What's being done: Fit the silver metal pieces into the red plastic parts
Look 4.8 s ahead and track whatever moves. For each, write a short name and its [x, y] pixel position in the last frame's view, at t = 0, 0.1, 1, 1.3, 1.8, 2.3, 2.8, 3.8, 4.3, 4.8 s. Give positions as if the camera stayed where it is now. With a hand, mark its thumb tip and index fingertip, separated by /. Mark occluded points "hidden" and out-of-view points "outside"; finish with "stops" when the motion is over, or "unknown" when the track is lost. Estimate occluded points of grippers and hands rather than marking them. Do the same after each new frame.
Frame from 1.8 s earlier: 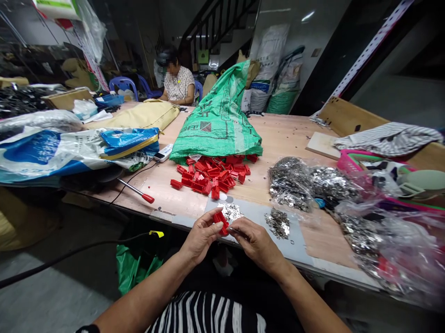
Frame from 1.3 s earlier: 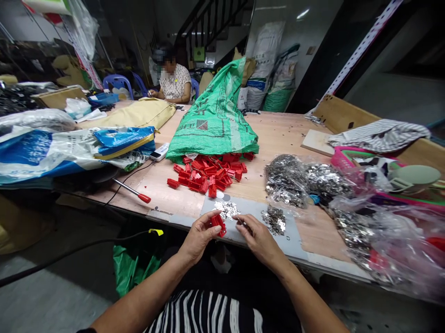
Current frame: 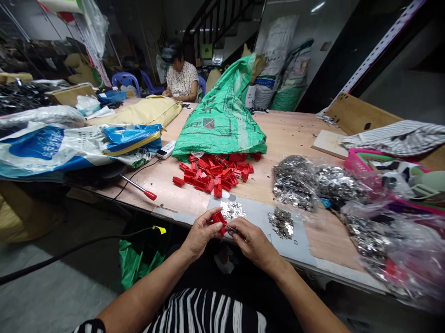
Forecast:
red plastic housing: [220, 222] [220, 222] [223, 226] [218, 225] [220, 224] [220, 225] [220, 225] [216, 228] [213, 230] [162, 233]
left hand: [223, 224]/[222, 208] [224, 225]/[223, 209] [230, 234]/[226, 219] [224, 233]/[224, 219] [223, 232]/[230, 217] [223, 231]/[229, 218] [222, 230]/[228, 218] [215, 223]/[214, 222] [210, 223]/[213, 224] [167, 227]/[166, 230]
right hand: [233, 232]/[223, 230] [233, 233]/[223, 230] [235, 226]/[235, 226] [237, 230]/[232, 227] [235, 232]/[228, 231] [234, 233]/[228, 232] [231, 231]/[227, 229] [230, 228]/[224, 221] [223, 231]/[215, 226] [232, 228]/[225, 225]

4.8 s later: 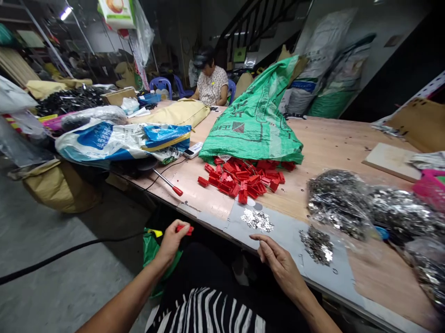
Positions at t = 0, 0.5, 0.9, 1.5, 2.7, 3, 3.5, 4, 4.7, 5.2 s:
red plastic housing: [243, 195] [243, 195] [243, 199] [251, 221] [246, 255] [243, 267] [247, 287] [253, 284] stops
small dark metal clip: hidden hidden hidden hidden [301, 233] [345, 256] hidden hidden hidden hidden
left hand: [191, 225]/[189, 227] [212, 215]/[215, 210] [247, 207]/[249, 201] [252, 225]/[249, 214] [249, 249]/[249, 244] [250, 259]/[246, 254] [257, 279]/[250, 273] [262, 285]/[256, 270] stops
right hand: [259, 240]/[250, 235] [264, 243]/[253, 240] [308, 250]/[302, 245] [305, 238]/[305, 239] [303, 236]/[299, 234] [350, 258]/[343, 256] outside [340, 272]/[335, 269] [329, 256]/[318, 246] [328, 248]/[318, 241]

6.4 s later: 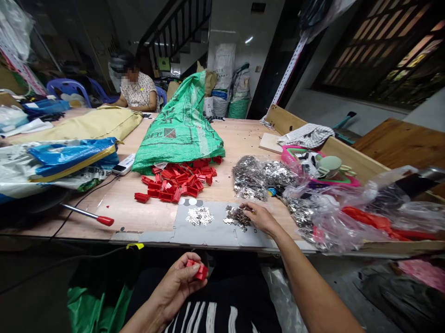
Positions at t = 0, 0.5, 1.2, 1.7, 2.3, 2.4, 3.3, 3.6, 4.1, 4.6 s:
red plastic housing: [197, 269] [198, 270] [198, 269] [197, 269] [196, 268] [195, 268] [194, 249] [202, 218] [205, 227] [206, 234]
small yellow-handled screwdriver: hidden hidden hidden hidden hidden hidden hidden [222, 209] [224, 210] [234, 215]
small dark metal clip: hidden hidden hidden hidden hidden hidden [216, 206] [213, 213] [214, 215] [222, 216]
left hand: [199, 264]/[197, 260] [201, 264]/[198, 260] [200, 264]/[197, 260] [199, 265]/[197, 260] [198, 264]/[195, 260] [197, 264]/[195, 260] [202, 239]/[199, 239] [211, 214]/[210, 216] [211, 216]/[211, 220] [213, 220]/[216, 224]
right hand: [246, 210]/[241, 208] [236, 215]/[232, 213] [229, 216]/[223, 213] [228, 217]/[222, 214] [231, 200]/[231, 201] [230, 201]/[229, 201] [220, 208]/[219, 208] [217, 214]/[216, 214] [218, 215]/[219, 214] [225, 218]/[224, 216]

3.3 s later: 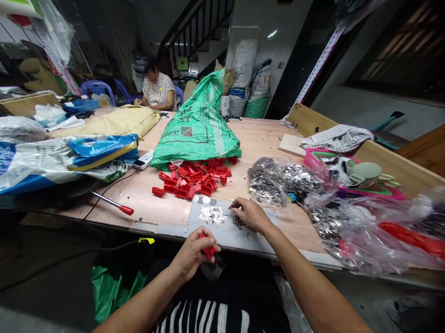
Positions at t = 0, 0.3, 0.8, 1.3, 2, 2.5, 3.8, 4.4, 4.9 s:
red plastic housing: [207, 247] [216, 217] [219, 227] [219, 234] [220, 244] [211, 240] [213, 250] [210, 246] [208, 245]
small yellow-handled screwdriver: hidden [237, 211] [239, 212] [249, 219] [242, 242] [238, 241] [236, 238] [236, 233] [233, 232]
small dark metal clip: [230, 207] [227, 213] [228, 216] [236, 218] [233, 241] [226, 239] [225, 236] [223, 233] [221, 237]
left hand: [216, 238]/[213, 239] [225, 214]/[224, 217] [226, 217]/[225, 221] [227, 221]/[229, 225] [230, 241]/[231, 245] [227, 235]/[224, 241] [220, 232]/[216, 235] [220, 236]/[218, 233] [215, 240]/[218, 241]
right hand: [234, 209]/[233, 209] [231, 215]/[230, 215] [232, 216]/[233, 215] [239, 220]/[239, 218] [234, 244]/[238, 245] [229, 240]/[230, 246] [229, 234]/[228, 238] [228, 233]/[226, 234] [222, 233]/[225, 240]

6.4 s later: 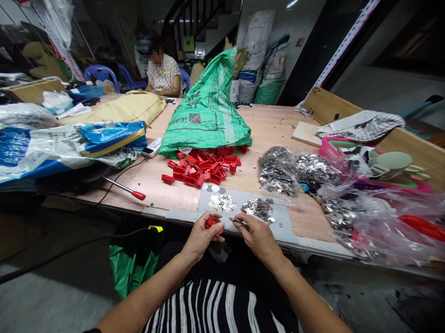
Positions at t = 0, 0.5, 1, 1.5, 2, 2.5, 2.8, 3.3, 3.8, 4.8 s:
red plastic housing: [212, 226] [220, 233] [219, 232] [220, 226] [221, 231] [220, 226] [221, 232] [222, 236] [224, 236] [226, 233]
small yellow-handled screwdriver: [242, 224] [241, 229] [242, 229] [248, 227] [242, 234] [245, 228] [240, 228] [236, 231] [246, 223] [243, 224]
small dark metal clip: [231, 219] [230, 226] [230, 227] [234, 223] [230, 228] [231, 223] [230, 224] [227, 230] hidden hidden
left hand: [224, 223]/[221, 218] [230, 222]/[227, 228] [231, 225]/[227, 229] [230, 229]/[227, 224] [228, 237]/[224, 223] [220, 224]/[222, 209] [217, 224]/[228, 219] [220, 225]/[229, 229] [221, 226]/[229, 221] [224, 226]/[232, 223]
right hand: [237, 223]/[233, 221] [236, 228]/[231, 228] [236, 228]/[233, 228] [241, 225]/[237, 226] [235, 233]/[233, 233] [239, 225]/[234, 226] [236, 225]/[230, 227] [234, 230]/[226, 231] [237, 223]/[235, 225] [234, 226]/[239, 228]

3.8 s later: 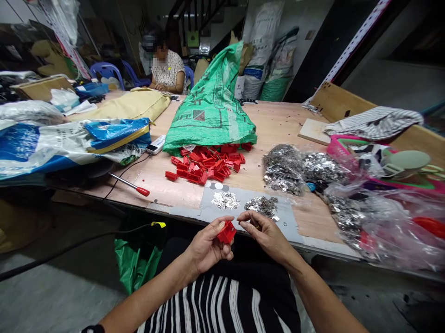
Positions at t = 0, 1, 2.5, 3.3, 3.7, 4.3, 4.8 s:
red plastic housing: [227, 233] [229, 230] [224, 235] [212, 216] [216, 213] stops
small yellow-handled screwdriver: [250, 221] [247, 222] [242, 225] [240, 211] [239, 205] [234, 217] [232, 219]
small shiny silver plate: hidden hidden hidden hidden [228, 210] [224, 218] hidden
left hand: [224, 223]/[232, 219] [227, 224]/[235, 220] [226, 242]/[224, 228] [212, 215]/[210, 202] [216, 212]/[214, 198] [219, 212]/[219, 198] [222, 221]/[221, 207]
right hand: [241, 221]/[238, 223] [237, 224]/[243, 226] [234, 230]/[230, 222] [242, 199]/[239, 198] [231, 209]/[230, 212] [226, 217]/[226, 221] [231, 220]/[224, 214]

